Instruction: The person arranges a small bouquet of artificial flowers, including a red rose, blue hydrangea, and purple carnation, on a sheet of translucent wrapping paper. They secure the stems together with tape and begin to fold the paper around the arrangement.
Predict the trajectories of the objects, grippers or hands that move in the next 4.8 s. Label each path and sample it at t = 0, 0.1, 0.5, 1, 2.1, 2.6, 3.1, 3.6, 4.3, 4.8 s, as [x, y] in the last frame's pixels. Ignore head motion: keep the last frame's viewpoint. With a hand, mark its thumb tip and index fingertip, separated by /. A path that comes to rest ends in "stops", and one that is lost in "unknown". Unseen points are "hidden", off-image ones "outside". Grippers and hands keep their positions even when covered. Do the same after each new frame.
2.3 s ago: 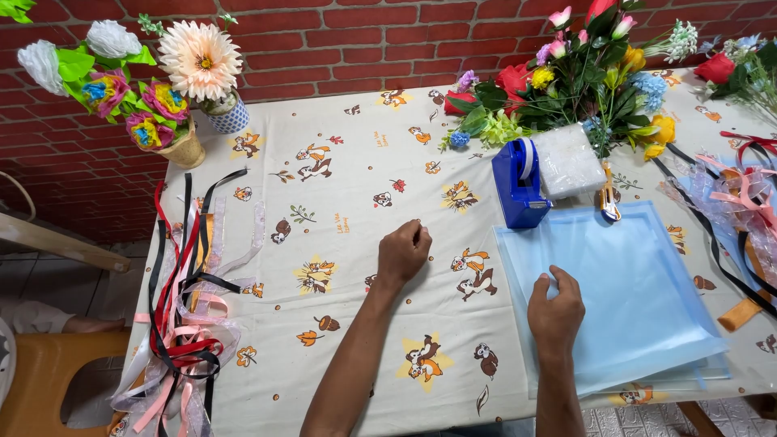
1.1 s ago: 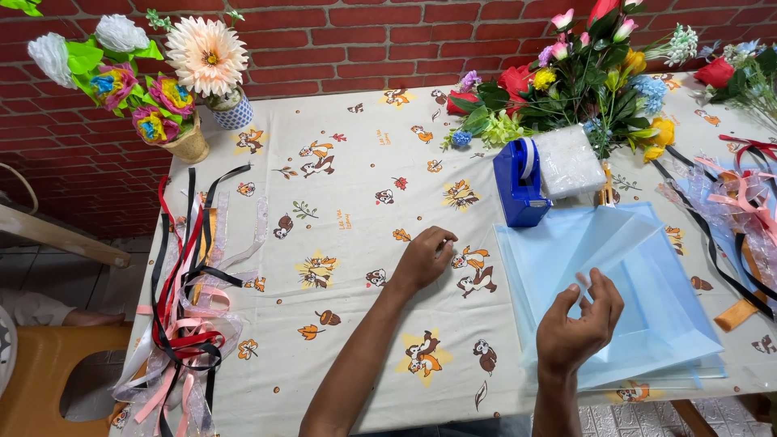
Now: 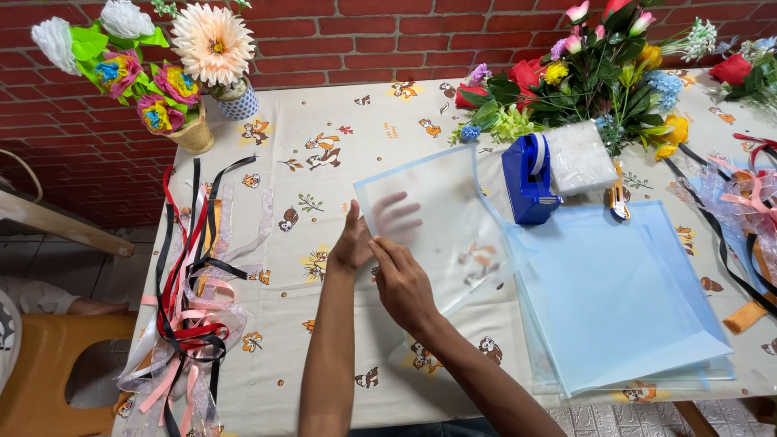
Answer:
translucent blue-edged wrapping sheet: [435, 237] [430, 236] [406, 226] [392, 219] [388, 217] [384, 220] [389, 218] [381, 221] stops
left hand: [350, 199]/[406, 193] [343, 201]/[393, 190] [354, 208]/[352, 193] [328, 210]/[313, 192] [392, 261]/[363, 221] [402, 309]/[381, 244] [397, 319]/[387, 253] [396, 321]/[384, 249] [392, 326]/[382, 248] [389, 329]/[380, 249]
right hand: [383, 263]/[373, 244] [379, 257]/[369, 237] [380, 246]/[364, 233] [396, 240]/[407, 216] [391, 247]/[406, 210] [394, 244]/[400, 212] [398, 240]/[408, 210] stops

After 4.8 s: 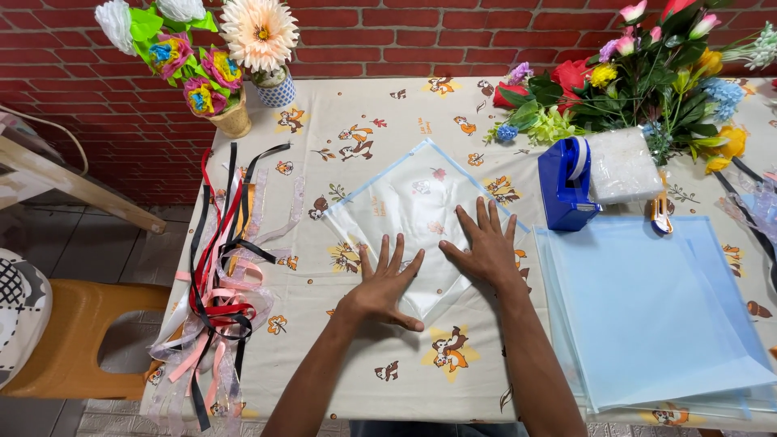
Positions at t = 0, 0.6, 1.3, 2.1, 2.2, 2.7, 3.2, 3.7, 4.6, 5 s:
red rose with leafy stem: [512, 97] [512, 97] [512, 97] [512, 97] [512, 97] [512, 97] [512, 97] [515, 96] [483, 46] [417, 155]
left hand: [431, 334]/[423, 251] [430, 301]/[446, 268] [443, 334]/[447, 270] [436, 287]/[447, 265] [439, 297]/[444, 263] [442, 321]/[446, 254] [442, 322]/[446, 255] [445, 327]/[448, 256] [442, 343]/[439, 277] [432, 312]/[428, 272]
right hand: [437, 242]/[456, 207] [440, 243]/[457, 208] [468, 223]/[472, 207] [542, 115]/[543, 112] [582, 108]/[579, 115] [604, 115]/[586, 96] [600, 115]/[588, 112] [601, 109]/[593, 102] [521, 108]/[515, 109] [434, 214]/[428, 213]

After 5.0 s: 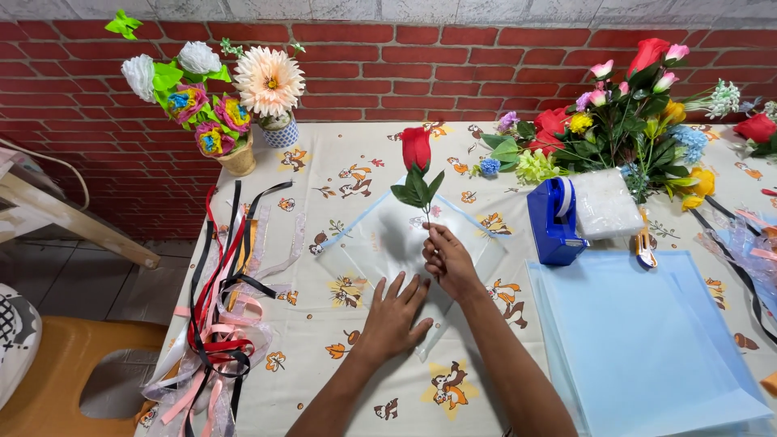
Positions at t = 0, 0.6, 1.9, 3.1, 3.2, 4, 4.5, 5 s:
red rose with leafy stem: [416, 176] [416, 185] [416, 192] [416, 197] [415, 196] [409, 193] [421, 194] [425, 195]
left hand: [431, 320]/[427, 283] [401, 255]/[403, 243] [420, 245]/[428, 247] [419, 243]/[415, 237] [418, 243]/[415, 238] [419, 240]/[416, 234] [424, 241]/[423, 236] [426, 243]/[425, 239]
right hand: [432, 229]/[427, 229] [426, 246]/[418, 237] [431, 251]/[424, 246] [414, 265]/[414, 258] [413, 269]/[414, 262] [444, 259]/[442, 249] [524, 159]/[518, 153] [537, 157]/[537, 154]

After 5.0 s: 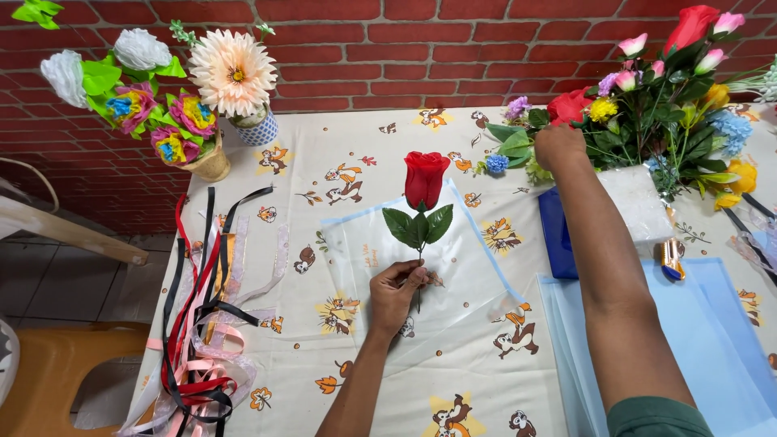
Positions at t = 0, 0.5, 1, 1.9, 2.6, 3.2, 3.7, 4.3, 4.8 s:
red rose with leafy stem: [421, 214] [421, 214] [416, 212] [403, 206] [409, 205] [411, 206] stops
small blue hydrangea sprig: [506, 155] [503, 149] [486, 109] [478, 201] [442, 205] [439, 203] [439, 207] [435, 210] [432, 213]
right hand: [547, 152]/[547, 148] [548, 147]/[546, 145] [525, 141]/[528, 109] [458, 237]/[450, 230] [445, 243]/[442, 236] [429, 252]/[428, 247] [431, 256]/[432, 254] [429, 261]/[433, 264] [431, 261]/[434, 266]

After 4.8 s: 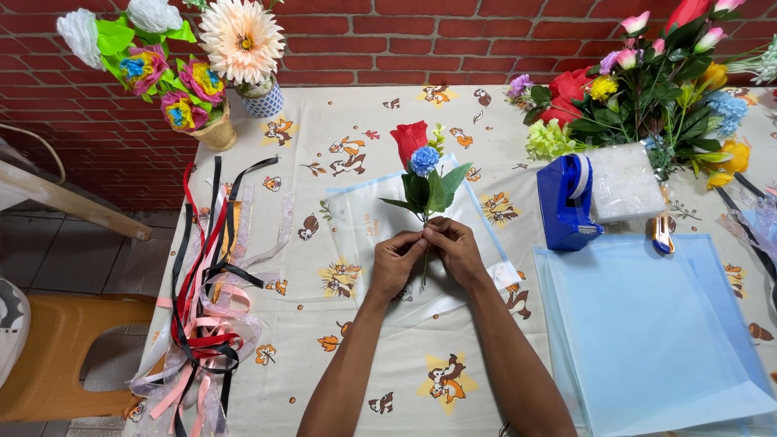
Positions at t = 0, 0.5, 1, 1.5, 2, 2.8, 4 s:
red rose with leafy stem: [415, 175] [425, 174] [438, 167] [434, 168] [422, 169] [430, 171] [427, 186]
small blue hydrangea sprig: [432, 178] [437, 177] [450, 172] [444, 177] [439, 185] [452, 180] [462, 184]
left hand: [428, 238]/[429, 232] [435, 242]/[435, 237] [443, 255]/[441, 245] [442, 249]/[440, 241] [441, 249]/[438, 245] [442, 250]/[441, 247] [440, 254]/[444, 259]

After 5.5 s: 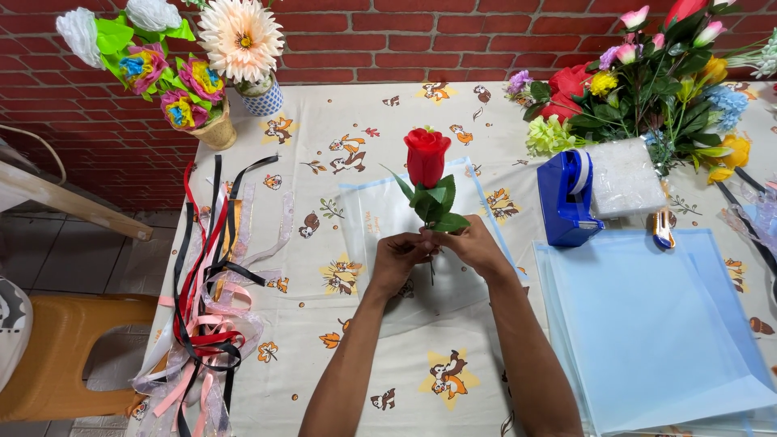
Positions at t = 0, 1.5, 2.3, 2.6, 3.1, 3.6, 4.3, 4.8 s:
red rose with leafy stem: [426, 191] [438, 179] [437, 181] [434, 180] [426, 180] [434, 180] [434, 181] [425, 192]
small blue hydrangea sprig: [442, 200] [420, 179] [397, 170] [413, 168] [390, 175] [402, 174] [402, 175] [393, 187]
left hand: [434, 242]/[432, 238] [425, 232]/[424, 223] [417, 227]/[412, 217] [421, 231]/[418, 219] [418, 230]/[415, 221] [424, 233]/[424, 222] [424, 231]/[424, 222] [422, 232]/[420, 236]

